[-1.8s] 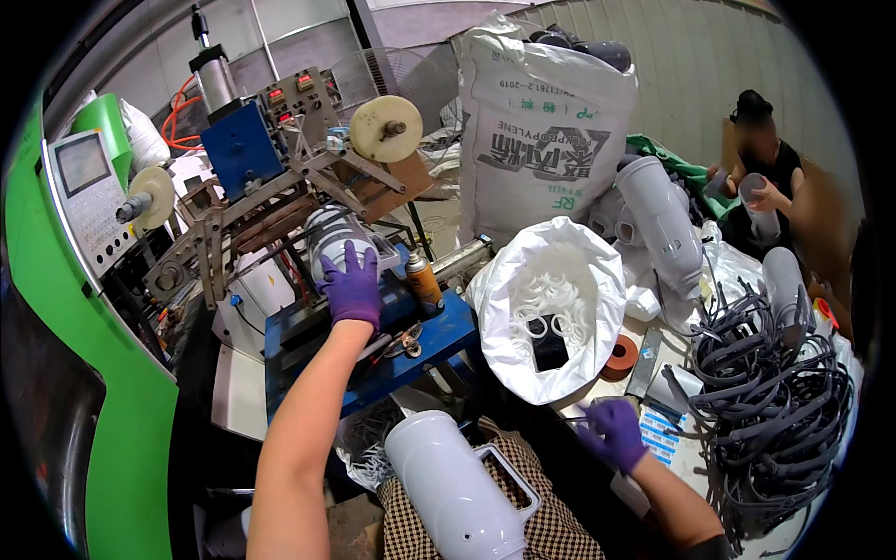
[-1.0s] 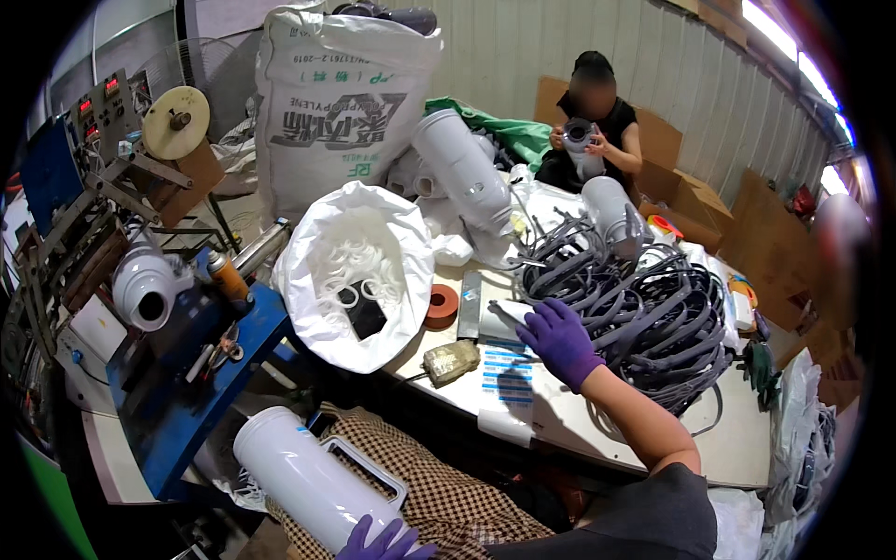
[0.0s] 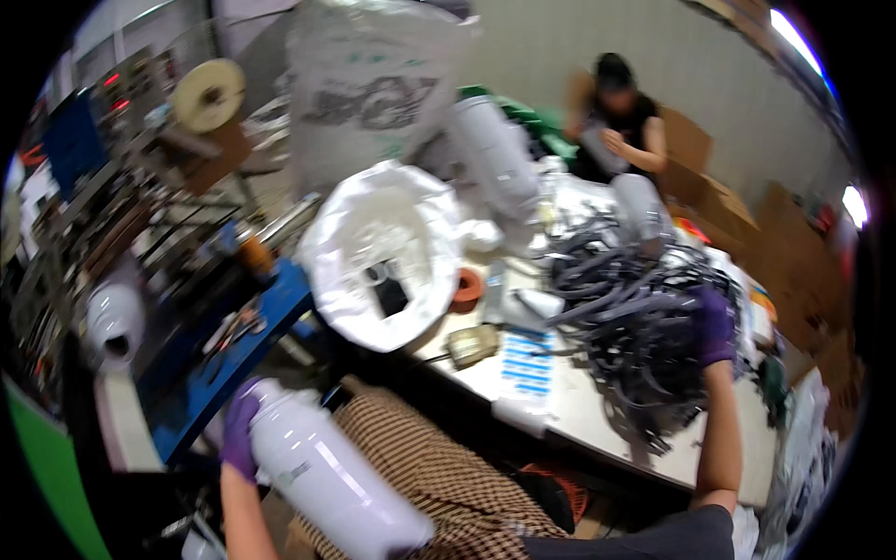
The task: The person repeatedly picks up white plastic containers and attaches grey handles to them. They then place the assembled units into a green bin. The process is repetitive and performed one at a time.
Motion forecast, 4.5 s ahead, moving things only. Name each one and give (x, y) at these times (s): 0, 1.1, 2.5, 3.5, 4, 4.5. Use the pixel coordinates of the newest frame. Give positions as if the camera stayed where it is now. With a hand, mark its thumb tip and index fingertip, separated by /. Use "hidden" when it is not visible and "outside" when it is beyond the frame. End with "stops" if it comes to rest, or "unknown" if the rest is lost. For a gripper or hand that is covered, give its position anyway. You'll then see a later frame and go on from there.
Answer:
grey plastic handle: (658, 302) (255, 312) (246, 354) (312, 365) hidden hidden
left hand: (250, 397)/(255, 382) (253, 422)/(265, 404) (216, 430)/(227, 397) (262, 453)/(263, 421) outside outside
right hand: (696, 307)/(693, 294) (347, 356)/(330, 340) (329, 359)/(289, 380) (320, 374)/(296, 372) (561, 212)/(556, 201) unknown

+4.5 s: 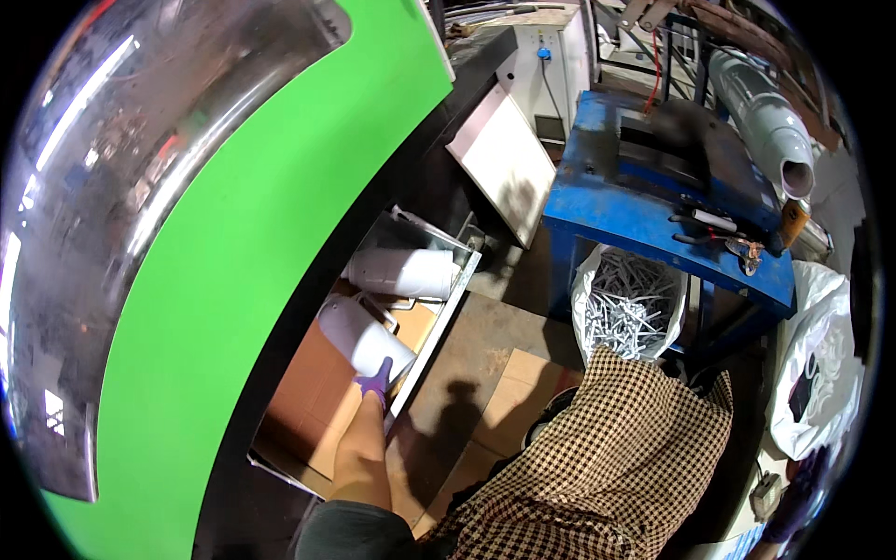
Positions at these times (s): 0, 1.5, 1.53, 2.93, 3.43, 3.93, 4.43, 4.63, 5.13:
white plastic container: (364, 337) (700, 444) (698, 443) hidden (781, 430) (698, 382) (691, 379) (695, 379) hidden
left hand: (390, 360)/(351, 378) (629, 458)/(642, 416) (629, 461)/(645, 423) (642, 411)/(661, 356) (660, 439)/(702, 404) (693, 417)/(713, 398) (706, 425)/(712, 405) (710, 422)/(714, 403) (705, 395)/(729, 357)

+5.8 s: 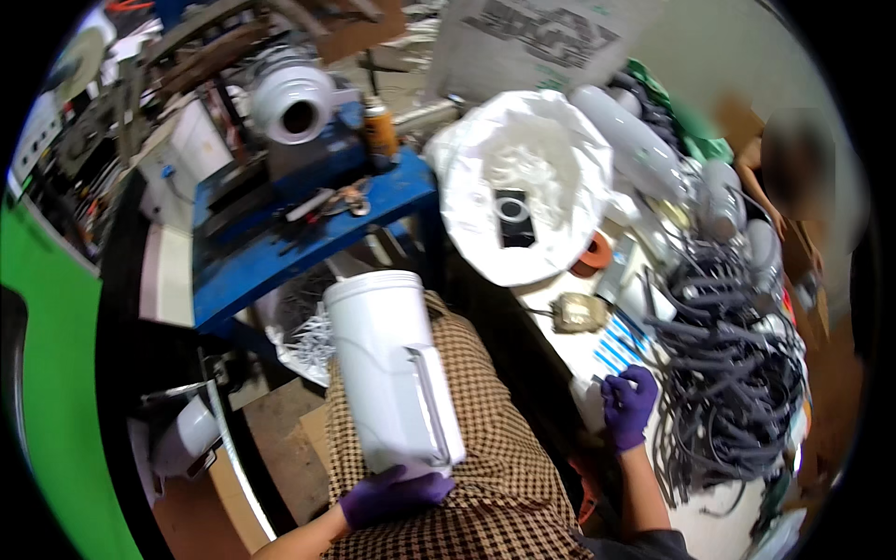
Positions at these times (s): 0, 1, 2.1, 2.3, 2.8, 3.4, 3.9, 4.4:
white plastic container: (291, 97) (291, 97) (401, 380) (402, 380) (402, 380) (374, 369) (311, 314) (401, 397)
white plastic container: (392, 375) (340, 388) (294, 86) (288, 77) (297, 76) (283, 95) stops
left hand: (411, 482)/(443, 480) (335, 466)/(304, 424) (329, 160)/(339, 111) (312, 123)/(329, 104) (320, 145)/(339, 101) (444, 488)/(485, 478) (172, 292)/(184, 272) (345, 299)/(360, 291)
right hand: (606, 381)/(612, 374) (386, 296)/(399, 280) (497, 481)/(493, 469) (531, 400)/(522, 389) (537, 283)/(542, 276) (743, 329)/(755, 330) (756, 322)/(766, 315) (814, 296)/(826, 295)

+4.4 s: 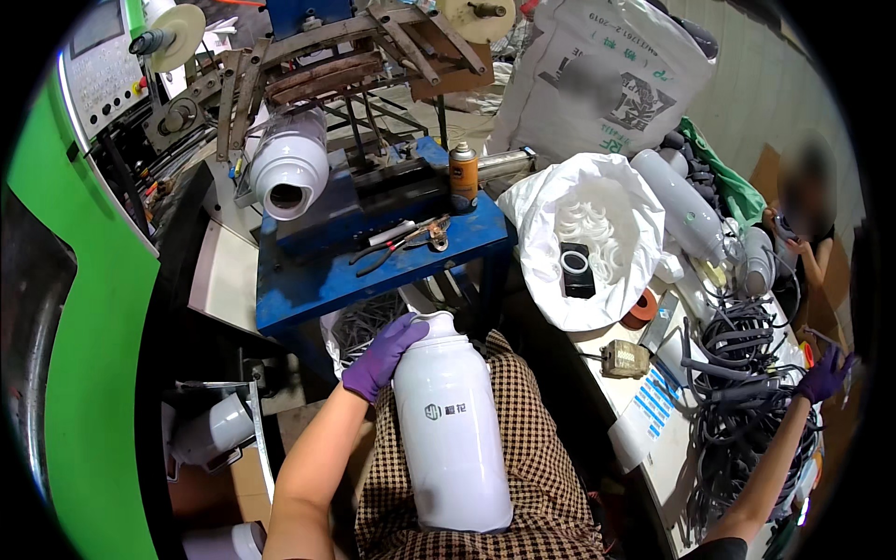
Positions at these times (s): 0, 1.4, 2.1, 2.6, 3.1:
white plastic container: (449, 424) (444, 431) (433, 435) (458, 425) (453, 431)
grey plastic handle: (829, 344) (450, 243) (396, 233) (428, 246) (420, 240)
left hand: (423, 325)/(434, 319) (353, 304)/(420, 332) (383, 303)/(436, 318) (378, 311)/(411, 303) (356, 335)/(373, 360)
right hand: (832, 348)/(843, 346) (502, 284)/(473, 297) (462, 329)/(464, 326) (476, 307)/(464, 293) (507, 297)/(476, 321)

